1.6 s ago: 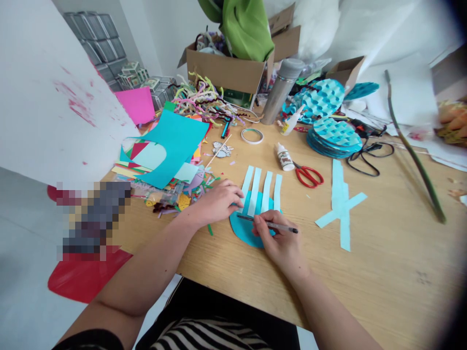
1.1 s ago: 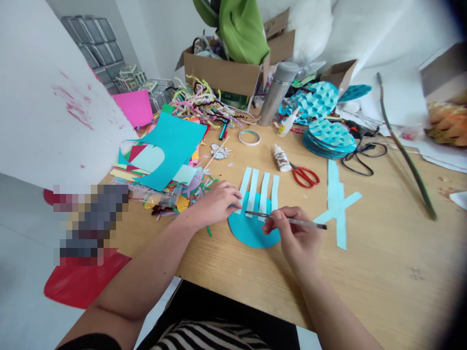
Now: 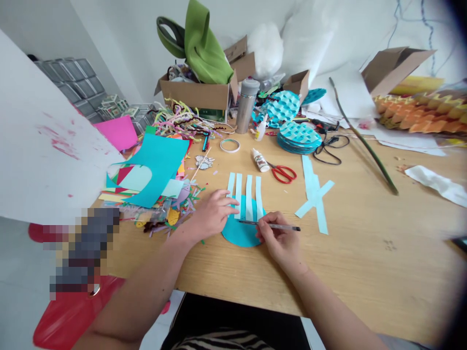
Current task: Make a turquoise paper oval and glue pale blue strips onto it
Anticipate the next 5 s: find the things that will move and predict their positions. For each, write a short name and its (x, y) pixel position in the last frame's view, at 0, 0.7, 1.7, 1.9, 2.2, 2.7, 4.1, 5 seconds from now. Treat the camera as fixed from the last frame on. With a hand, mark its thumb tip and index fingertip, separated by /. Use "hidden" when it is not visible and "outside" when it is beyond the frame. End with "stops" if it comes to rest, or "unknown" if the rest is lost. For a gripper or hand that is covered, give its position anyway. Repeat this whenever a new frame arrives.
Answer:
black pen: (270, 225) (267, 224) (266, 226) (274, 224) (288, 220) (284, 223) (291, 220) (304, 229)
left hand: (225, 212)/(241, 216) (224, 215)/(240, 219) (223, 214)/(240, 219) (223, 214)/(240, 219) (224, 213)/(241, 217) (230, 217)/(256, 198) (230, 218)/(255, 201) (240, 221)/(269, 208)
right hand: (260, 221)/(261, 227) (256, 220)/(257, 226) (253, 221)/(257, 229) (262, 218)/(265, 225) (277, 213)/(280, 222) (272, 217)/(277, 225) (278, 215)/(282, 224) (292, 222)/(297, 230)

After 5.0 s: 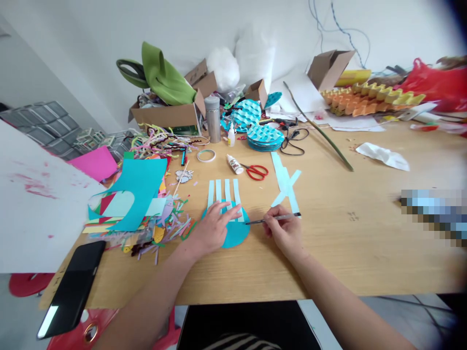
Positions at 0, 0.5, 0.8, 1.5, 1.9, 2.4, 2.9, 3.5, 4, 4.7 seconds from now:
black pen: (273, 219) (268, 219) (266, 218) (277, 218) (270, 209) (245, 205) stops
white glue bottle: (234, 164) (234, 164) (234, 164) (234, 164) (234, 164) (234, 164) (230, 162) (247, 153) stops
red scissors: (255, 171) (255, 171) (255, 171) (255, 171) (255, 171) (255, 171) (255, 171) (255, 171) (235, 167) (229, 163)
left hand: (221, 224)/(243, 206) (222, 225)/(244, 208) (223, 226)/(244, 208) (223, 226)/(243, 209) (198, 208)/(200, 183) (195, 208)/(197, 184) (194, 209)/(201, 186) (195, 208)/(202, 186) (197, 208)/(204, 187) (197, 210)/(204, 189)
right hand: (262, 215)/(268, 221) (257, 216)/(262, 223) (257, 216)/(261, 223) (268, 212)/(272, 220) (266, 207)/(263, 205) (248, 217)/(251, 202) (230, 166)/(233, 164) (249, 155)/(254, 155) (236, 171)/(240, 169) (248, 196)/(252, 202)

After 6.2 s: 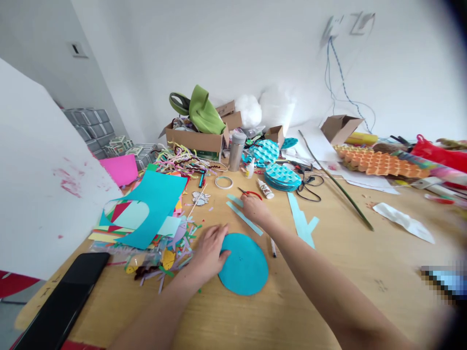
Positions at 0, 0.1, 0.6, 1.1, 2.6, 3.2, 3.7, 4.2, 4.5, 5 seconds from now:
turquoise paper oval: (243, 263) (243, 263) (240, 262) (234, 276) (236, 267) stops
bunch of pale blue strips: (243, 213) (243, 214) (253, 211) stops
pale blue paper strip: (310, 227) (310, 227) (310, 227) (310, 227) (300, 238) (297, 235) stops
left hand: (225, 249)/(229, 226) (225, 250)/(229, 225) (223, 251)/(224, 223) (227, 248)/(227, 235) (217, 236)/(215, 238) (249, 260)/(253, 247) outside (334, 347)/(334, 323) (329, 345)/(325, 312) (337, 346)/(347, 334)
right hand: (244, 206)/(240, 203) (242, 208)/(241, 203) (250, 224)/(247, 216) (255, 241)/(249, 237) (288, 224)/(296, 215) (251, 216)/(254, 208) (244, 208)/(248, 202) (251, 209)/(255, 204) (252, 212)/(256, 206) (261, 209)/(261, 206)

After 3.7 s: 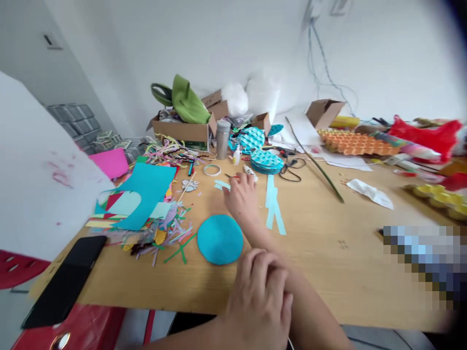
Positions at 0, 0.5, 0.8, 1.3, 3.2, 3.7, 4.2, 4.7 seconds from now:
left hand: (284, 294)/(291, 283) (285, 281)/(287, 265) (283, 281)/(282, 258) (287, 279)/(294, 270) (206, 252)/(204, 225) (210, 263)/(203, 222) (218, 263)/(206, 224) (216, 215)/(208, 196)
right hand: (224, 188)/(228, 184) (231, 190)/(236, 185) (232, 192)/(237, 187) (240, 189)/(241, 187) unknown

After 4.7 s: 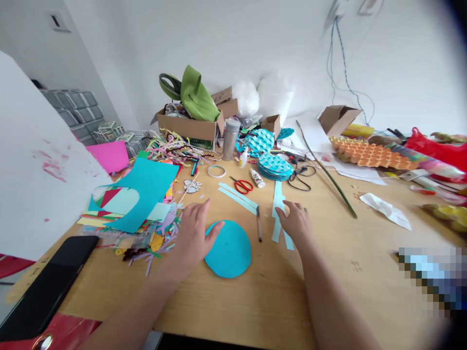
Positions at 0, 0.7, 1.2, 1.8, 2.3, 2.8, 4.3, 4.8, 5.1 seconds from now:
turquoise paper oval: (228, 249) (228, 249) (228, 249) (228, 249) (228, 249) (228, 247) (226, 234) stops
black pen: (259, 223) (257, 222) (262, 215) (253, 196) stops
white glue bottle: (257, 178) (257, 178) (257, 178) (257, 178) (257, 178) (261, 168) (255, 210) stops
left hand: (220, 225)/(213, 202) (212, 224)/(213, 211) (213, 226)/(216, 215) (211, 225)/(216, 216) (212, 229)/(221, 220) (221, 241)/(223, 221) (218, 236)/(217, 219) (220, 263)/(220, 216) (221, 265)/(220, 216)
right hand: (277, 207)/(280, 201) (256, 220)/(262, 228) (266, 216)/(267, 224) (284, 208)/(284, 208) (263, 194)/(262, 193) (261, 174)/(263, 172) (256, 207)/(253, 207) (255, 208)/(253, 208) (253, 210)/(251, 210)

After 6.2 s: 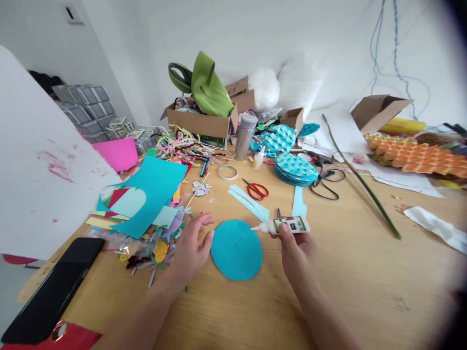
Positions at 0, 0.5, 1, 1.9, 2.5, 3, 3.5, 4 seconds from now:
white glue bottle: (285, 227) (269, 230) (258, 232) (259, 230) (254, 228) stops
left hand: (211, 229)/(213, 216) (214, 234)/(220, 224) (220, 243)/(228, 228) (223, 250)/(230, 228) (224, 255)/(233, 231) stops
right hand: (281, 223)/(281, 221) (262, 227)/(264, 224) (247, 237)/(252, 232) (250, 232)/(254, 230) (245, 231)/(250, 229) stops

